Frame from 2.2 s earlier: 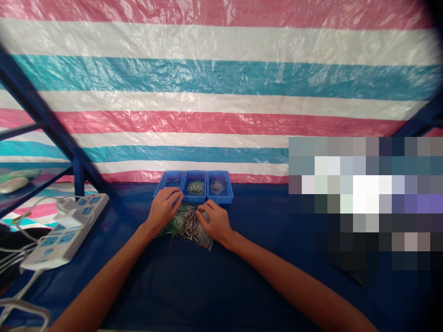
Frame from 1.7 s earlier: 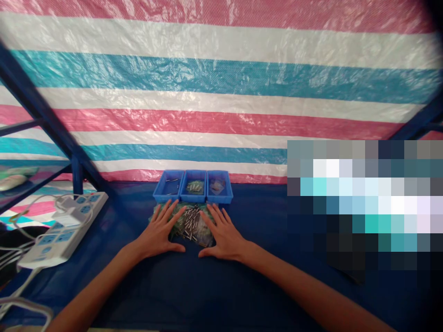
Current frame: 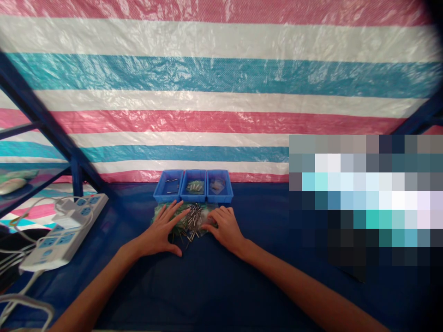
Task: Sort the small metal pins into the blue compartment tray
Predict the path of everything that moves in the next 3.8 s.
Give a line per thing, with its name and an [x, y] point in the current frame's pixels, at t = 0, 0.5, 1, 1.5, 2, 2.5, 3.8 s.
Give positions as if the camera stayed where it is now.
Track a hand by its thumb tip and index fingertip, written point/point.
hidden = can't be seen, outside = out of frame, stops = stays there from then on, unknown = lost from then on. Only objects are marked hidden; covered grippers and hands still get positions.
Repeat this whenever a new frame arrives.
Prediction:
left hand: [183, 254]/[190, 210] [179, 246]/[185, 209] [180, 235]/[185, 210] [193, 252]/[197, 216] [188, 236]/[192, 214] [181, 193]/[182, 187] [191, 211]/[193, 209]
right hand: [202, 226]/[208, 221] [203, 224]/[208, 223] [203, 223]/[208, 223] [204, 222]/[208, 222] [205, 221]/[209, 220] [203, 205]/[200, 204] [199, 210]/[199, 208]

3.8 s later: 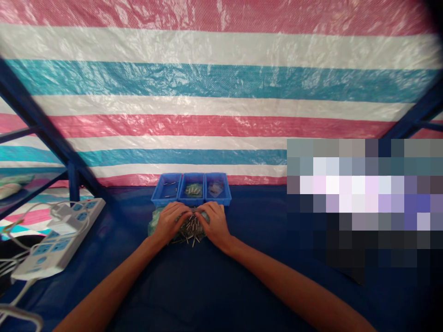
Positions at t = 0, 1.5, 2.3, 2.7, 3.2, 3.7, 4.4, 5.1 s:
left hand: [189, 215]/[191, 213] [188, 215]/[190, 206] [188, 216]/[190, 207] [190, 216]/[192, 213] [188, 216]/[191, 216] [185, 212]/[185, 211] [186, 212]/[190, 212] [188, 214]/[184, 202]

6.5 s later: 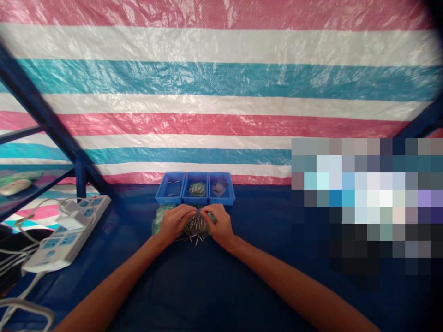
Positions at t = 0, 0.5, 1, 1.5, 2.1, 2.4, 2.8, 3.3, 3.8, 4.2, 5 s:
small clear plastic bag: [197, 219] [197, 216] [198, 217] [198, 217] [189, 240] [189, 255] [187, 253] [187, 241] [185, 241] hidden hidden
small metal pin: hidden hidden hidden hidden [198, 250] [194, 273] hidden hidden hidden hidden hidden
left hand: [193, 214]/[197, 212] [191, 211]/[194, 211] [191, 215]/[198, 211] [191, 211]/[193, 203] [193, 212]/[196, 213] [185, 205]/[188, 204] [186, 206]/[189, 205] stops
right hand: [204, 214]/[201, 214] [207, 214]/[197, 209] [205, 212]/[201, 211] [208, 212]/[202, 205] [204, 213]/[199, 212] [196, 221]/[193, 222] [188, 276]/[194, 246] [193, 248]/[197, 239] [181, 258]/[194, 240] [187, 249]/[193, 242] [205, 208]/[201, 209]

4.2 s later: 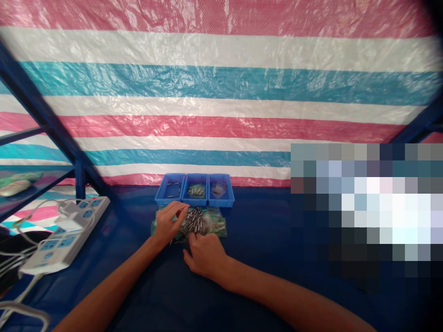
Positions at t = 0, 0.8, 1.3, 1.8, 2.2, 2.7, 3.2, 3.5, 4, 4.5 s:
right hand: [186, 251]/[192, 243] [204, 210]/[200, 211] [208, 230]/[207, 225] [201, 250]/[199, 246] [201, 246]/[198, 242] [203, 241]/[199, 240] [200, 240]/[201, 237] [203, 220]/[205, 215] [204, 210]/[202, 210] [206, 209]/[202, 206]

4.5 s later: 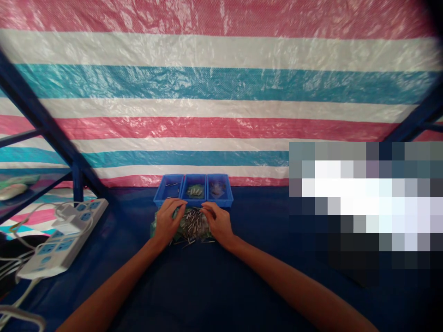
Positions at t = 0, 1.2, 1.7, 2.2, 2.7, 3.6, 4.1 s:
left hand: [185, 207]/[188, 205] [189, 212]/[192, 210] [187, 211]/[190, 210] [188, 211]/[189, 209] [189, 213]/[191, 212] [189, 213]/[191, 213] [190, 215]/[191, 210]

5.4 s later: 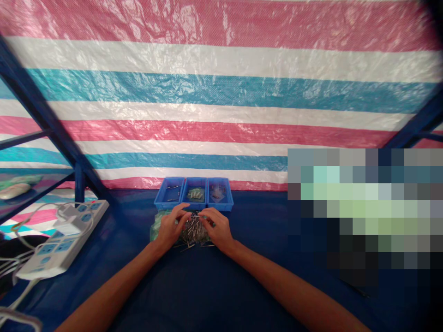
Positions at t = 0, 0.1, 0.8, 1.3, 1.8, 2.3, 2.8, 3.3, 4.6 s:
left hand: [188, 214]/[189, 205] [188, 215]/[189, 205] [191, 218]/[192, 216] [192, 218]/[194, 216] [189, 215]/[192, 218] [189, 217]/[192, 216] [189, 218]/[192, 218] [189, 218]/[192, 219] [188, 217]/[190, 212]
right hand: [202, 218]/[197, 216] [201, 218]/[197, 217] [204, 216]/[199, 217] [203, 216]/[200, 222] [199, 219]/[198, 218] [200, 220]/[198, 224] [201, 219]/[201, 225] [200, 221]/[198, 223] [199, 220]/[199, 220]

